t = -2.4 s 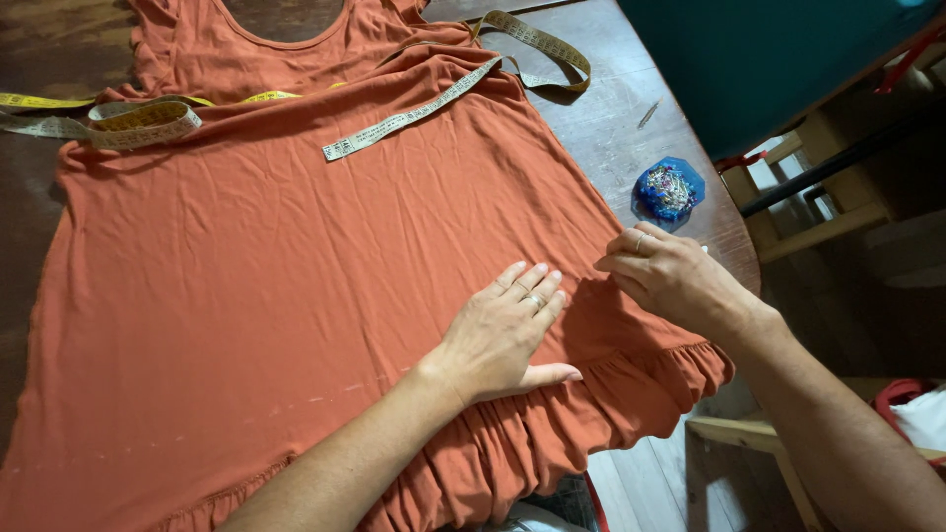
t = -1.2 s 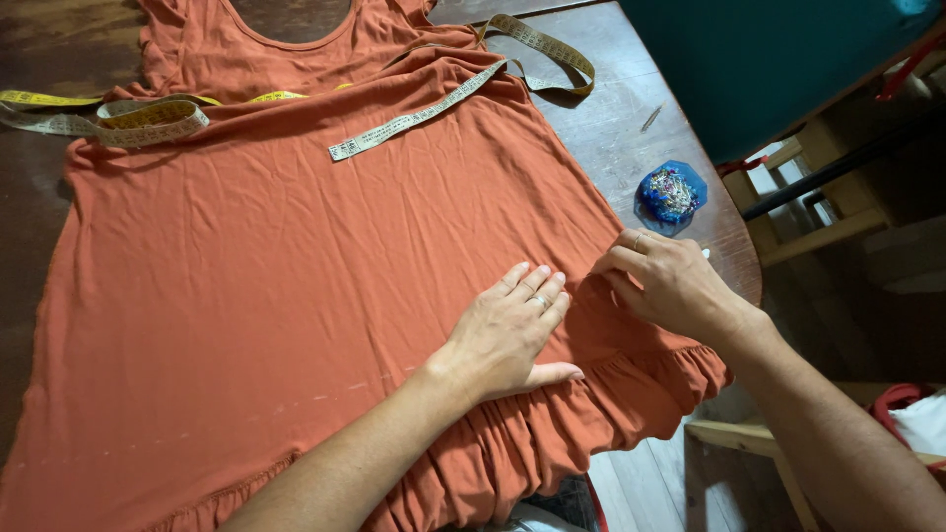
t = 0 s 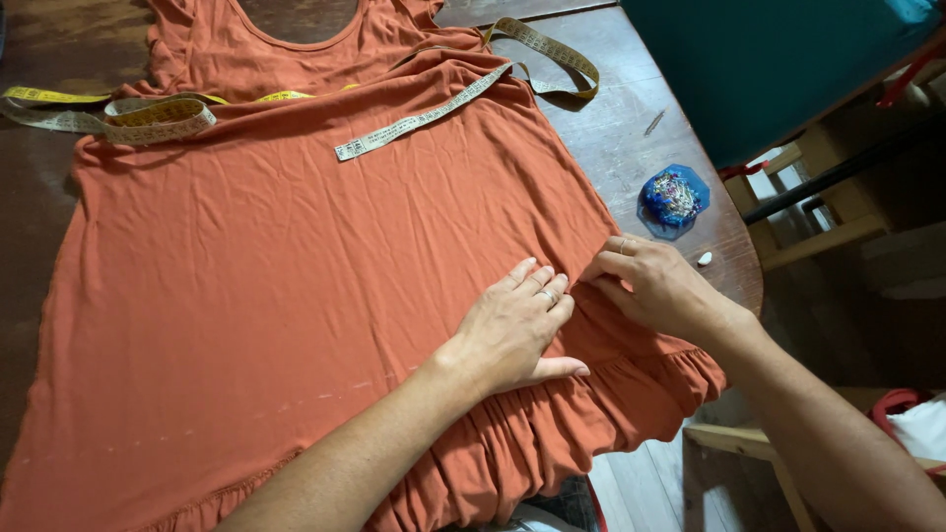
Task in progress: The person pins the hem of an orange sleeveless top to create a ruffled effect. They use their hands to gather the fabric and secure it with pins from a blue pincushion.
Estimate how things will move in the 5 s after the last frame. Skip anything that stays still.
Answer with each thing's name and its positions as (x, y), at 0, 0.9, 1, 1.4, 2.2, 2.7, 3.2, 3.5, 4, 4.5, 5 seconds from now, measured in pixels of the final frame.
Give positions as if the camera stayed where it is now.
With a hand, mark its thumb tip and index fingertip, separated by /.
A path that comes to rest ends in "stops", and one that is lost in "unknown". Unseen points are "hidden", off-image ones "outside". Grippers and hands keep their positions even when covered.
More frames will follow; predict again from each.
left hand: (581, 369)/(569, 298) (576, 362)/(558, 298) (575, 361)/(558, 298) (575, 361)/(557, 298) (570, 363)/(554, 300) (573, 363)/(554, 299) (568, 365)/(557, 291) (573, 390)/(569, 284) (573, 397)/(569, 294) (591, 402)/(584, 295) (585, 394)/(567, 262)
right hand: (592, 285)/(587, 281) (598, 283)/(598, 278) (593, 285)/(594, 281) (589, 289)/(583, 283) (581, 287)/(579, 278) (573, 292)/(571, 279) (627, 250)/(634, 230) (615, 272)/(613, 251) (611, 296)/(611, 247) (673, 245)/(670, 204) (672, 200)/(682, 205)

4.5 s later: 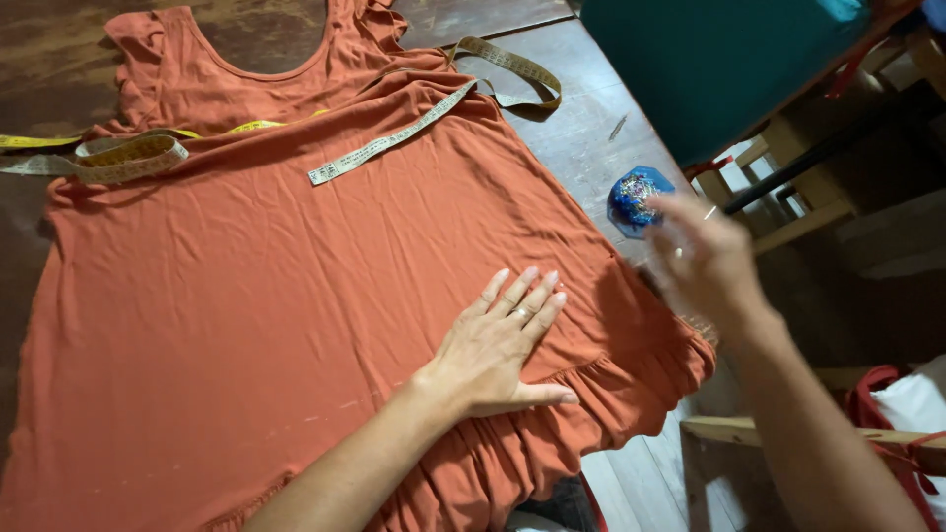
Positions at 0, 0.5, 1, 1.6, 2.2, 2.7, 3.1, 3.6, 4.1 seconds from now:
sewing pin: hidden hidden (656, 195) (530, 299) (510, 315) (506, 316) stops
left hand: (574, 403)/(562, 300) (565, 396)/(540, 269) (482, 475)/(443, 329) (526, 451)/(468, 331) (556, 431)/(498, 320) (556, 428)/(499, 320) (553, 427)/(499, 324) (549, 421)/(504, 330) (545, 423)/(505, 329)
right hand: (645, 245)/(638, 206) (642, 202)/(653, 206) (660, 197)/(670, 196) (546, 299)/(537, 296) (533, 310)/(518, 307) (528, 313)/(513, 309) (521, 308)/(511, 309) (519, 317)/(513, 316) (521, 315)/(520, 315)

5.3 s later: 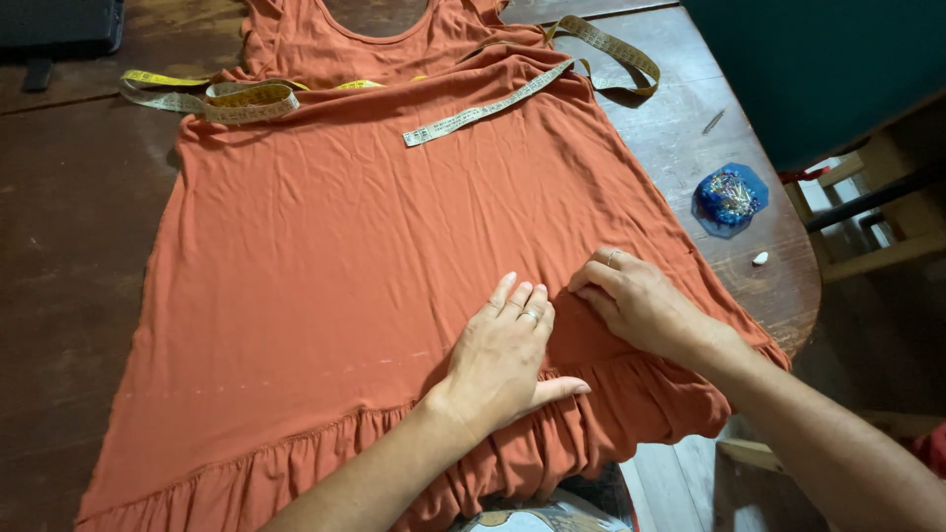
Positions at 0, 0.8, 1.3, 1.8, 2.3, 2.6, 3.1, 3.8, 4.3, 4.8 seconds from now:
blue pincushion: (730, 198) (730, 198) (730, 198) (730, 198) (730, 198) (723, 198) (729, 200) (696, 173) (500, 212) (504, 210)
left hand: (589, 391)/(550, 305) (595, 395)/(553, 294) (595, 404)/(559, 286) (599, 406)/(567, 285) (602, 398)/(583, 285) (583, 413)/(561, 284) (491, 454)/(433, 326) (480, 462)/(413, 340) (480, 464)/(419, 344) (504, 470)/(494, 438)
right hand: (579, 294)/(577, 290) (603, 295)/(597, 281) (597, 319)/(578, 287) (614, 308)/(607, 264) (715, 241)/(707, 210) (727, 190)/(734, 190) (751, 188)/(759, 188) (714, 194)/(719, 192) (526, 230)/(528, 226) (504, 454)/(502, 445)

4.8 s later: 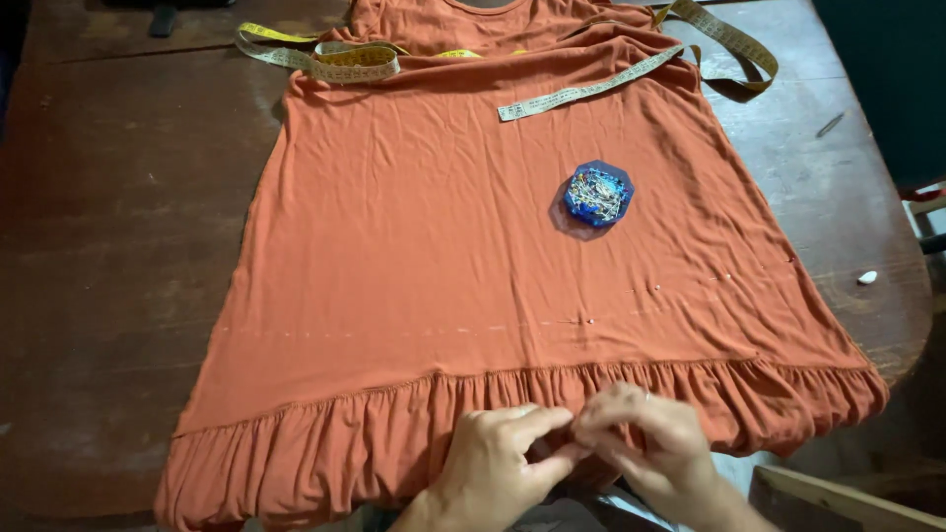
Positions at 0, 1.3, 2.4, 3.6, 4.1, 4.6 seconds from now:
sewing pin: (573, 429) (603, 292) (590, 294) (573, 293) stops
left hand: (584, 450)/(575, 417) (628, 391)/(584, 303) (628, 392)/(583, 306) (632, 401)/(584, 307) stops
right hand: (586, 434)/(585, 425) (620, 295)/(608, 289) (613, 288)/(603, 289) (594, 295)/(582, 290) stops

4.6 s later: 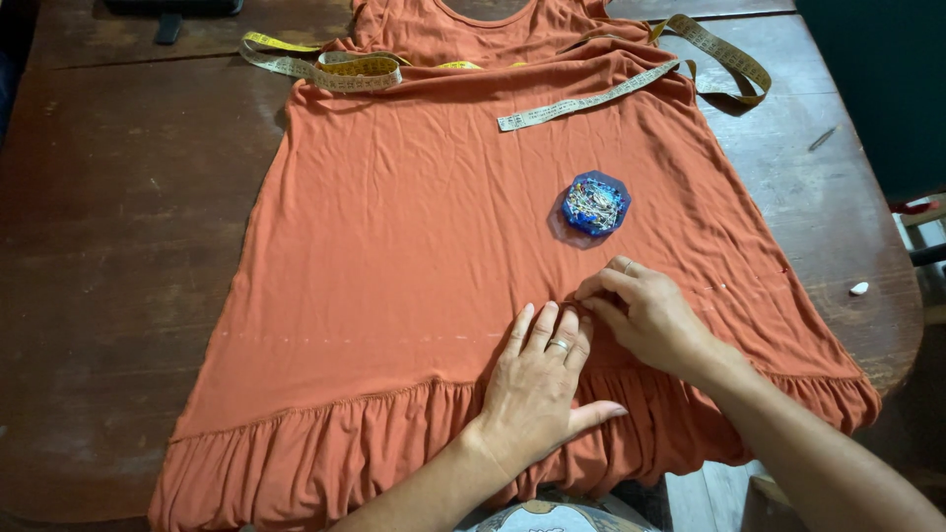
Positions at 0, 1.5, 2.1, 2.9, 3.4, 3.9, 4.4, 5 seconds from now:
left hand: (624, 410)/(583, 322) (621, 413)/(575, 298) (525, 429)/(450, 320) (566, 415)/(499, 307) (567, 417)/(506, 307) (567, 414)/(502, 307) (562, 405)/(495, 304) (561, 405)/(498, 305)
right hand: (588, 297)/(581, 295) (629, 278)/(624, 260) (595, 211)/(600, 206) (530, 296)/(530, 294) (537, 307)/(542, 303) (532, 306)/(524, 303) stops

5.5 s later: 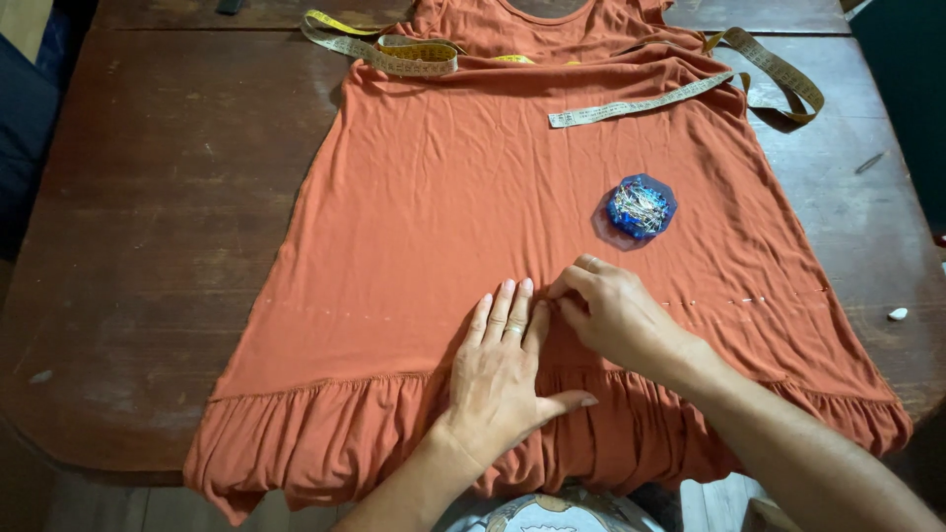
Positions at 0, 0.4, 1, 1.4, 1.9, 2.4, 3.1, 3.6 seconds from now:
left hand: (594, 399)/(540, 297) (584, 382)/(525, 290) (583, 381)/(526, 294) (582, 378)/(525, 292) (609, 394)/(569, 289) (602, 383)/(565, 284) (600, 384)/(559, 285) (545, 324)/(551, 287)
right hand: (564, 298)/(556, 297) (578, 295)/(566, 295) (568, 298)/(560, 296) (583, 278)/(591, 273) (639, 203)/(634, 194) (648, 199)/(643, 204) (651, 207)/(657, 203) (678, 180)/(662, 184)

